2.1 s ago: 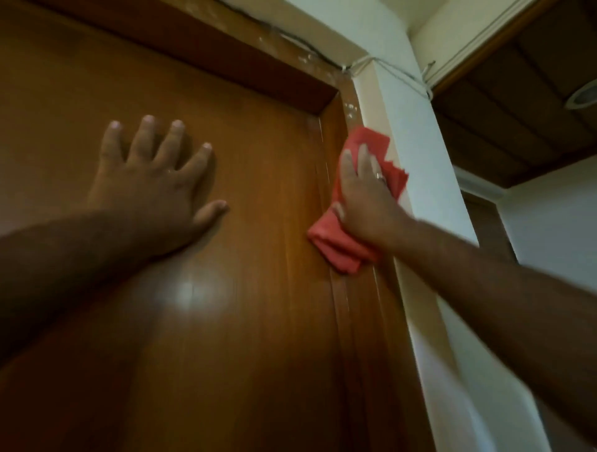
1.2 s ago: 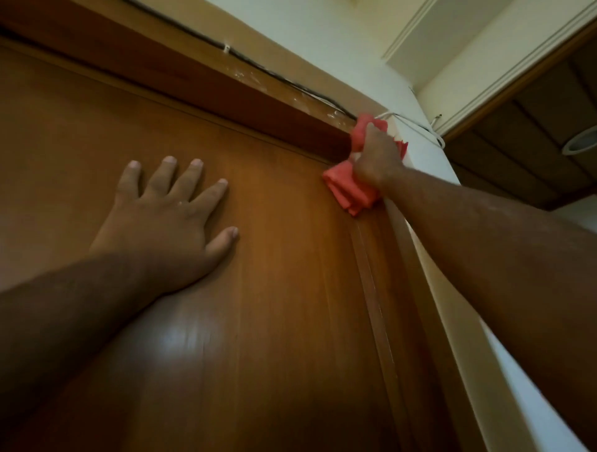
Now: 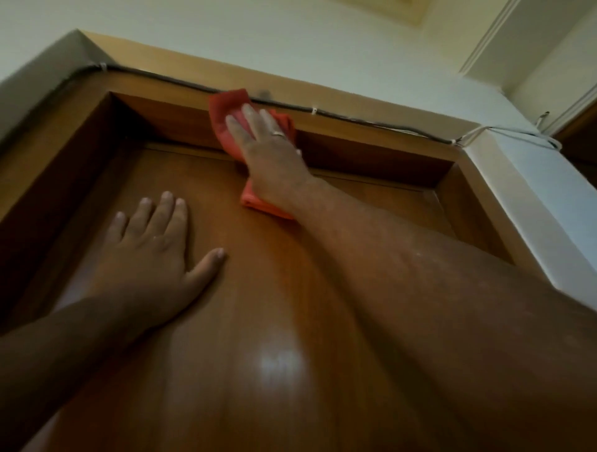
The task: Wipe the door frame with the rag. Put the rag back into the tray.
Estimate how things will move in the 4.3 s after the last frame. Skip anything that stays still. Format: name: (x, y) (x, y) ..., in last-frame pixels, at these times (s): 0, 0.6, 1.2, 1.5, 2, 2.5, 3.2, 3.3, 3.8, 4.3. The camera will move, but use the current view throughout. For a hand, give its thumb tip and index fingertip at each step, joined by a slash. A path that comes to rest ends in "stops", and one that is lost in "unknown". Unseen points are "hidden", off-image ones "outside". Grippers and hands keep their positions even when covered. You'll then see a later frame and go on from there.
red cloth rag: (256, 154) (227, 135) (473, 199) outside outside hidden hidden hidden hidden hidden
left hand: (221, 248)/(179, 196) (219, 245)/(180, 195) (345, 348)/(305, 292) outside/(407, 404) outside/(416, 399) outside unknown
right hand: (248, 184)/(233, 114) (223, 151)/(197, 92) (458, 198)/(467, 156) outside/(587, 390) outside unknown

